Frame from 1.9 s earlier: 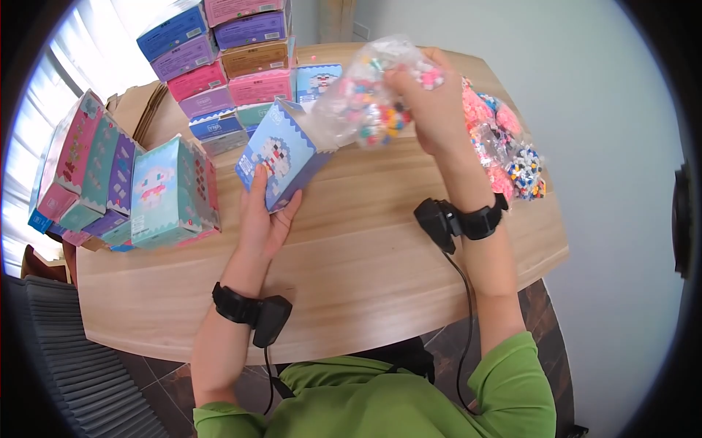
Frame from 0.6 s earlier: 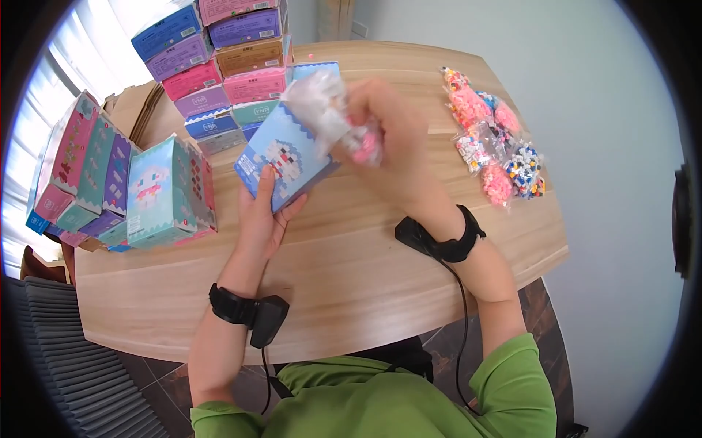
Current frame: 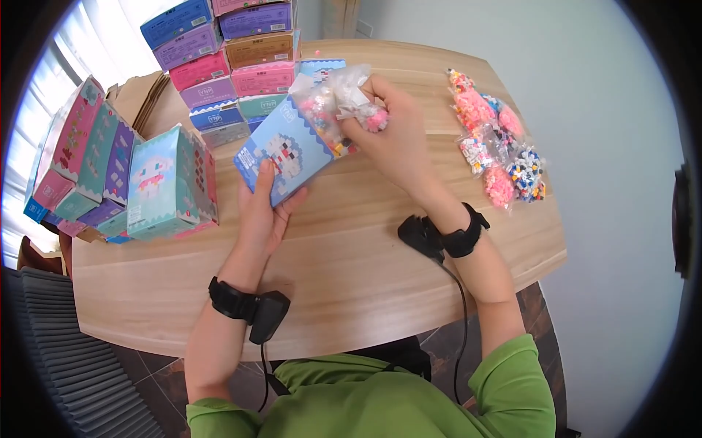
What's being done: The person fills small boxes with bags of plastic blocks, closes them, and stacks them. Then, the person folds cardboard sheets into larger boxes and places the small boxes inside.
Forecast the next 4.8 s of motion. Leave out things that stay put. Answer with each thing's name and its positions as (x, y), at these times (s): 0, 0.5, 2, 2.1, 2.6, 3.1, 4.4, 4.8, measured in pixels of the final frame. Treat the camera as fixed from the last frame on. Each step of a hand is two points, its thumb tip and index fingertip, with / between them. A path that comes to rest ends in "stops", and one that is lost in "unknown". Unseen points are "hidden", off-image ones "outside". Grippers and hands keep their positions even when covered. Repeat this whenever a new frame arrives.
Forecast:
blue box with white character: (284, 151) (279, 150) (287, 151) (289, 152) (287, 156) (293, 123) (143, 158) (143, 158)
clear bag of multicolored blocks: (340, 109) (320, 109) hidden hidden hidden hidden hidden hidden
blue box with sailor duck: (321, 68) (321, 68) (321, 68) (321, 68) (321, 68) (321, 68) (321, 68) (340, 77)
left hand: (262, 160)/(269, 151) (258, 158)/(270, 150) (254, 163)/(272, 150) (259, 164)/(274, 152) (266, 164)/(275, 151) (277, 175)/(278, 144) (319, 196)/(328, 178) (316, 193)/(326, 175)
right hand: (343, 118)/(363, 110) (338, 134)/(331, 116) (362, 93)/(324, 102) (352, 93)/(308, 95) (320, 119)/(299, 93) (322, 85)/(309, 73) (343, 11)/(356, 4) (339, 52)/(353, 57)

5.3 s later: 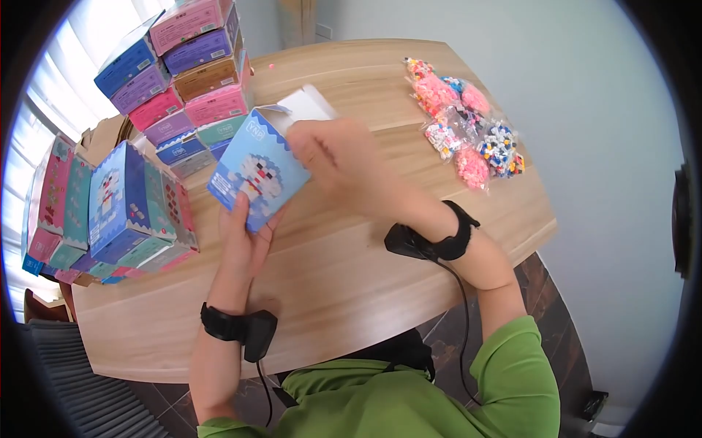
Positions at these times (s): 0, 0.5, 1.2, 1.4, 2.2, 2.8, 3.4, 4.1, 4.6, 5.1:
blue box with sailor duck: (261, 169) (259, 172) (248, 171) (249, 171) (262, 169) (253, 168) (253, 166) (244, 170) (144, 152) (94, 193)
bag of pink blocks: (433, 93) (433, 93) (433, 93) (433, 93) (400, 36) (281, 112) hidden hidden hidden hidden
left hand: (238, 190)/(251, 171) (228, 186)/(249, 171) (217, 185)/(237, 169) (221, 187)/(247, 170) (227, 184)/(249, 171) (222, 183)/(241, 170) (220, 183)/(239, 170) (220, 183)/(228, 167) (271, 199)/(265, 165) (264, 202)/(275, 188)
right hand: (291, 143)/(293, 148) (303, 156)/(286, 106) (291, 166)/(282, 129) (274, 184)/(266, 116) (410, 12)/(404, 17) (283, 104)/(312, 95) (277, 148)/(266, 101) (262, 147)/(261, 109) (143, 85)/(143, 97) (97, 254)/(67, 195)

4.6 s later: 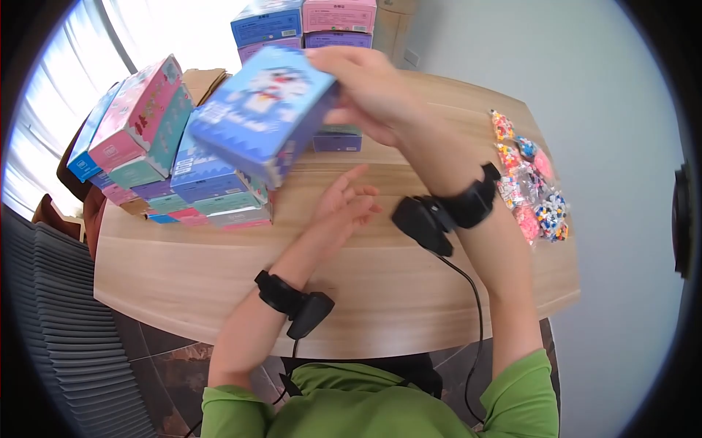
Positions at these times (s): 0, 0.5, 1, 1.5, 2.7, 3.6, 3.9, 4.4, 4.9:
blue box with sailor duck: (265, 112) (195, 128) (213, 109) stops
pink box with pink bear: (339, 15) (339, 15) (339, 15) (437, 63) (362, 163) (357, 161) (348, 160) (349, 160) (343, 161)
bag of white and pastel blocks: (510, 192) (510, 192) (510, 192) (510, 192) (510, 192) (413, 152) (387, 140) (385, 144) hidden
left hand: (369, 198)/(366, 168) (358, 199)/(370, 191) (368, 208)/(375, 187) (368, 210)/(383, 172) (329, 166)/(337, 151) (329, 167)/(330, 152) (320, 166)/(320, 153) stops
right hand: (311, 52)/(296, 62) (193, 184)/(180, 112) outside (477, 29)/(476, 40) (504, 180)/(507, 145) (400, 146)/(422, 131) (427, 127)/(432, 107) (406, 155)/(398, 136) (372, 195)/(366, 165)

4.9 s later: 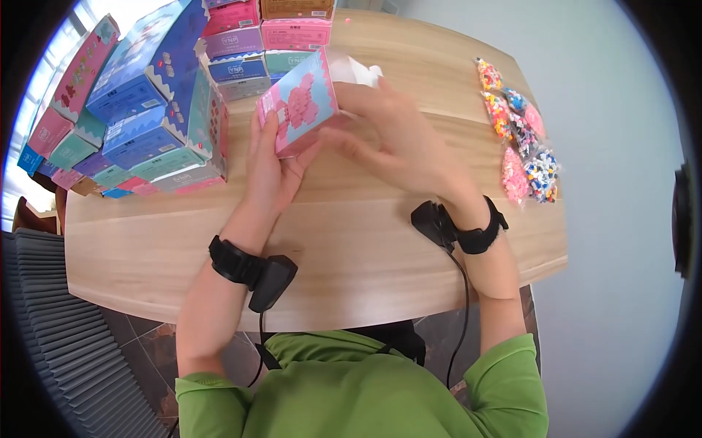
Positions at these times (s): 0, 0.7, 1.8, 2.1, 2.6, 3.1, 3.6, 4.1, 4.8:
pink box with pink bear: (301, 103) (315, 99) (315, 108) (314, 104) (305, 102) outside (132, 43) (109, 51) (119, 39)
left hand: (270, 111)/(277, 95) (272, 109)/(295, 97) (284, 112)/(280, 97) (280, 111)/(273, 97) (281, 113)/(267, 97) (306, 120)/(287, 96) (302, 118)/(301, 98) (303, 122)/(305, 101) (302, 128)/(315, 113)
right hand: (332, 138)/(324, 102) (341, 113)/(374, 28) (364, 78)/(361, 52) (364, 78)/(353, 56) (339, 91)/(336, 56) outside outside outside outside

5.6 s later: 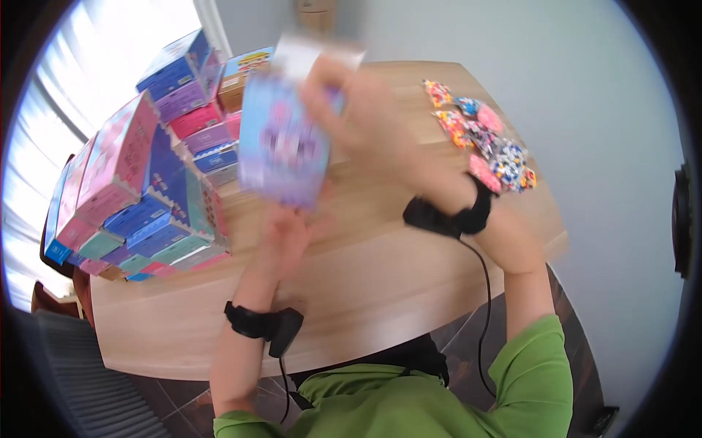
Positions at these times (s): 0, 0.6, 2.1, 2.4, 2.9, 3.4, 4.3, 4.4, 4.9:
purple box with bunny: (285, 137) (283, 155) (301, 136) (283, 144) (277, 137) (297, 147) (293, 137) (298, 141) (291, 156)
bag of pink blocks: (489, 118) hidden (380, 111) (366, 116) (355, 109) (356, 119) hidden hidden hidden
left hand: (273, 201)/(298, 172) (248, 157)/(261, 153) (276, 131)/(264, 133) (256, 139)/(246, 139) (251, 134)/(243, 129) (268, 146)/(269, 144) (261, 145)/(274, 141) (268, 146)/(274, 142) (265, 159)/(264, 155)
right hand: (301, 94)/(316, 102) (486, 124)/(487, 100) (386, 97)/(393, 93) (376, 101)/(383, 96) (361, 84)/(363, 85) (356, 93)/(364, 92) (335, 107)/(333, 75) (334, 105)/(334, 79) (325, 126)/(310, 104)

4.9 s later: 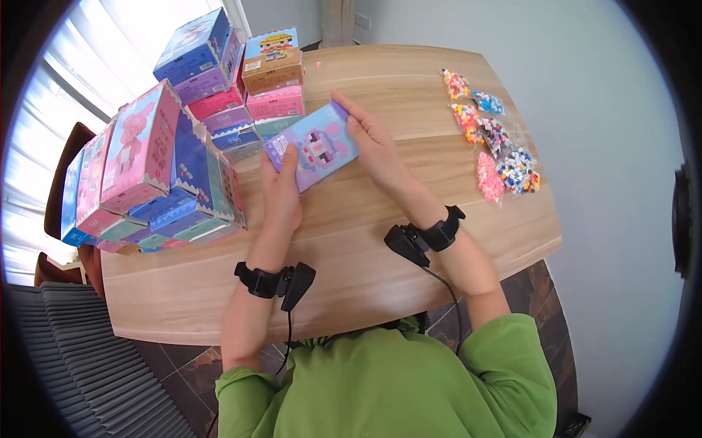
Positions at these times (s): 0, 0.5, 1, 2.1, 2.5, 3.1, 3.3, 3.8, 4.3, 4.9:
purple box with bunny: (314, 146) (316, 142) (321, 145) (264, 181) (253, 177) (256, 183) stops
brown box with straw-hat character: (273, 60) (273, 60) (273, 60) (273, 60) (273, 58) (345, 147) (339, 148) (345, 142) stops
bag of red, yellow and orange blocks: (467, 122) (467, 122) (467, 122) (467, 122) (467, 122) (467, 122) (467, 122) (467, 122) (464, 117) (422, 109)
left hand: (288, 145)/(284, 137) (281, 138)/(288, 135) (290, 135)/(289, 131) (277, 211)/(289, 182) (273, 205)/(277, 172) (323, 152)/(308, 138) (315, 153)/(299, 137) (314, 144)/(305, 125) stops
right hand: (348, 119)/(334, 94) (373, 113)/(358, 92) (367, 117)/(355, 96) (326, 46)/(324, 45) (276, 32)/(282, 29) (389, 142)/(386, 160) (401, 153)/(401, 155) (391, 141)/(385, 106) (464, 123)/(466, 105) (433, 91)/(440, 87)

